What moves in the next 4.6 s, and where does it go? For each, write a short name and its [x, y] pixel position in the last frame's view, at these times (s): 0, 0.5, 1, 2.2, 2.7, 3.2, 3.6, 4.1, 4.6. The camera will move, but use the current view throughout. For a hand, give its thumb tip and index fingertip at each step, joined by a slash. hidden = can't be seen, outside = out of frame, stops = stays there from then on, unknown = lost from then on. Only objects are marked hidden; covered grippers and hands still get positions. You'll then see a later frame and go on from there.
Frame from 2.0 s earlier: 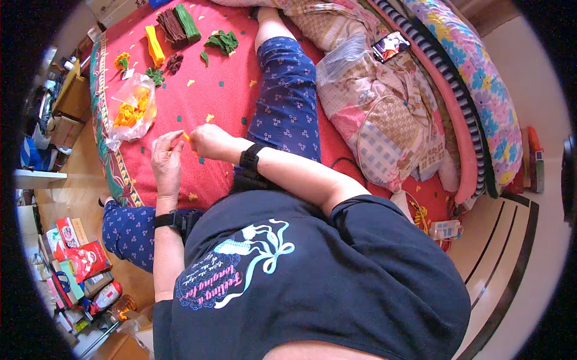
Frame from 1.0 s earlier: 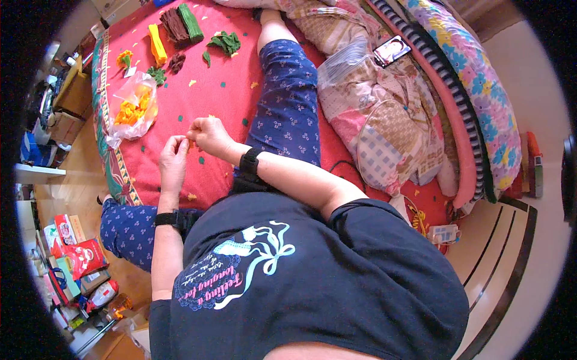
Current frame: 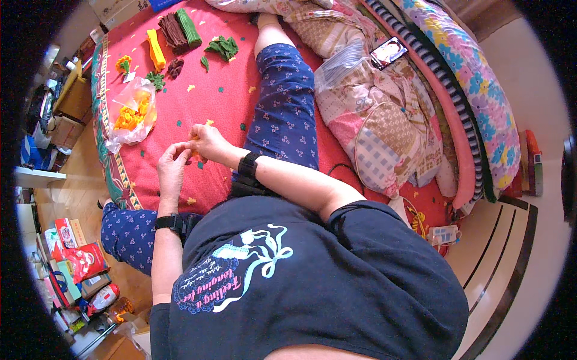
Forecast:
small yellow pipe-cleaner petal: [194, 139] [188, 146] [189, 150] [189, 151] [187, 146] [181, 138] [187, 137] [187, 146] [187, 145]
left hand: [188, 150]/[189, 143] [185, 149]/[185, 150] [184, 149]/[186, 149] [186, 154]/[189, 152] [184, 148]/[186, 147] [177, 142]/[180, 141] [186, 143]/[190, 143] [186, 150]/[190, 150] [183, 149]/[185, 147]

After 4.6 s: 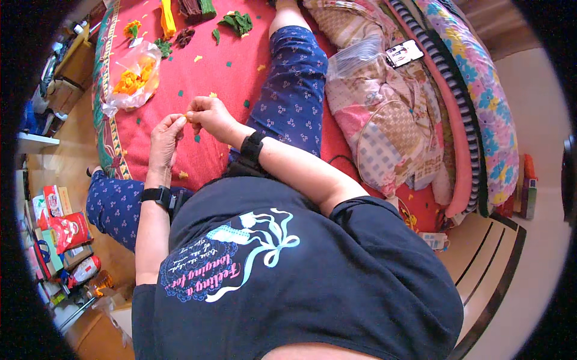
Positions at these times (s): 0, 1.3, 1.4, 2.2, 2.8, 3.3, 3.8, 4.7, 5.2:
small yellow pipe-cleaner petal: [188, 115] [194, 112] [194, 114] [179, 121] [182, 126] [188, 131] [182, 128] [184, 121] [185, 124]
left hand: [182, 118]/[185, 117] [187, 113]/[191, 114] [186, 114]/[190, 114] [174, 120]/[179, 120] [177, 125]/[179, 127] [182, 129]/[183, 133] [176, 126]/[181, 127] [179, 121]/[181, 124] [178, 121]/[181, 122]
right hand: [187, 115]/[189, 117] [194, 109]/[194, 113] [194, 110]/[194, 113] [193, 128]/[187, 125] [192, 132]/[189, 127] [189, 130]/[190, 134] [186, 124]/[187, 122] [188, 121]/[189, 125] [189, 120]/[191, 121]

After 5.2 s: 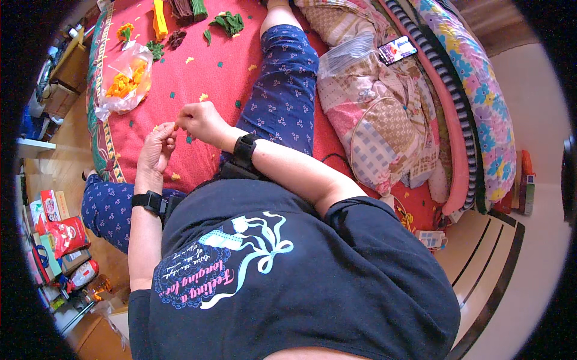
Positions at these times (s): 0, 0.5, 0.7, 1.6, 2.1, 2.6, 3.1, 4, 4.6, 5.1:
small yellow pipe-cleaner petal: [176, 126] [181, 124] [179, 125] [179, 124] [180, 127] [180, 124] [180, 122] [181, 120] [185, 119] [199, 57]
left hand: [169, 123]/[172, 124] [179, 125]/[178, 125] [177, 125]/[176, 126] [175, 122]/[178, 128] [174, 122]/[178, 128] [175, 122]/[180, 127] [179, 124]/[182, 127] [176, 122]/[181, 123] [174, 115]/[183, 118] [131, 129]/[135, 123]
right hand: [180, 121]/[182, 123] [186, 121]/[183, 125] [184, 123]/[181, 129] [182, 122]/[184, 124] [184, 128]/[187, 132] [182, 126]/[187, 131] [184, 126]/[189, 128] [184, 122]/[185, 123] [189, 117]/[191, 121] [202, 52]/[209, 53]

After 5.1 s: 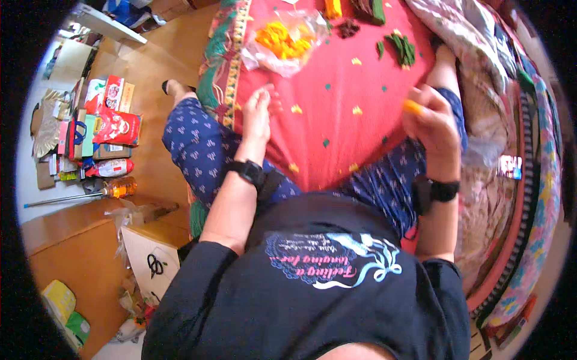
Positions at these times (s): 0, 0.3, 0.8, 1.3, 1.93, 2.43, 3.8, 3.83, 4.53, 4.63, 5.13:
small yellow pipe-cleaner petal: [412, 107] [366, 55] hidden hidden hidden hidden hidden hidden hidden hidden hidden
clear plastic bag of yellow petals: [284, 41] [284, 41] [284, 43] [287, 38] [280, 41] [273, 57] [270, 15] stops
green pipe-cleaner leaf: [380, 49] [380, 49] [380, 49] [380, 49] [380, 49] [380, 49] [386, 49] [386, 49] [393, 60] [393, 60] hidden
left hand: [267, 91]/[274, 86] [267, 96]/[272, 91] [249, 61]/[258, 64] [276, 61]/[275, 44] [245, 38]/[248, 37] [259, 13]/[263, 8] [266, 67]/[269, 74] [266, 67]/[269, 74] [268, 68]/[271, 76] stops
right hand: [420, 110]/[420, 111] [372, 51]/[372, 55] [313, 41]/[307, 31] [318, 30]/[314, 25] [315, 34]/[313, 30] [283, 37]/[278, 30] [383, 62]/[382, 57] [386, 62]/[384, 57] [386, 30]/[386, 27] [384, 25]/[386, 21] [378, 17]/[385, 18]

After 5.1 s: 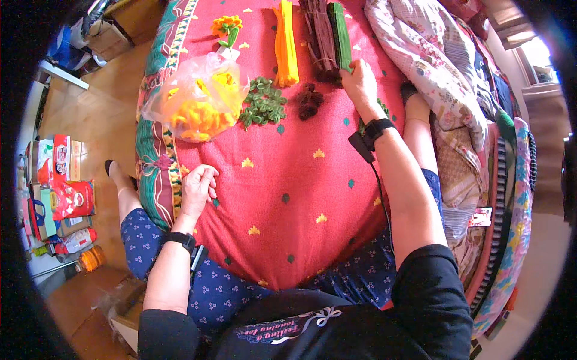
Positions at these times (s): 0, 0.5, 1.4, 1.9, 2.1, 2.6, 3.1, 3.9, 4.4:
brown pipe cleaner: hidden hidden hidden hidden [335, 54] [331, 47] [334, 97] [249, 277] [306, 285]
left hand: [210, 168]/[216, 177] [211, 170]/[217, 177] [214, 170]/[220, 176] [214, 169]/[219, 176] [215, 169]/[220, 176] [215, 169]/[220, 175] [215, 165]/[221, 171] [214, 277]/[238, 265] [136, 305]/[145, 290]
right hand: [344, 68]/[352, 67] [324, 56]/[328, 57] [323, 57]/[325, 58] [331, 59]/[335, 59] [337, 51]/[340, 52] [339, 48]/[337, 48] [351, 127]/[345, 126] [295, 281]/[293, 276] [386, 270]/[388, 266]

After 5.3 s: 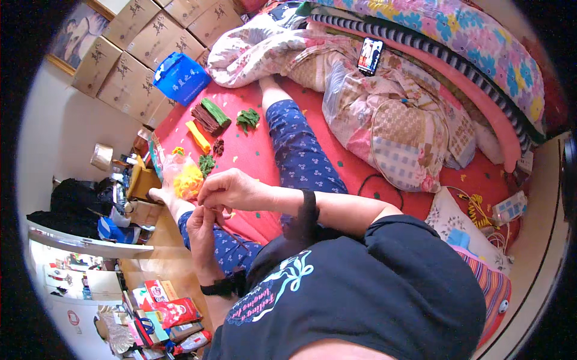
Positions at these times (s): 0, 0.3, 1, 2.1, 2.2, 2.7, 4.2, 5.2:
brown pipe cleaner: [219, 222] [226, 209] [223, 186] [226, 184] [227, 186] [216, 192] [194, 196] [231, 230]
left hand: [207, 207]/[219, 210] [216, 196]/[225, 198] [220, 179]/[228, 180] [223, 189]/[224, 189] [223, 189]/[223, 189] [211, 196]/[209, 198] [192, 207]/[194, 206] [202, 194]/[208, 194]
right hand: [208, 204]/[205, 203] [206, 192]/[202, 192] [213, 164]/[212, 164] [223, 174]/[221, 171] [225, 176]/[224, 173] [224, 186]/[221, 182] [198, 190]/[200, 192] [205, 187]/[203, 185]

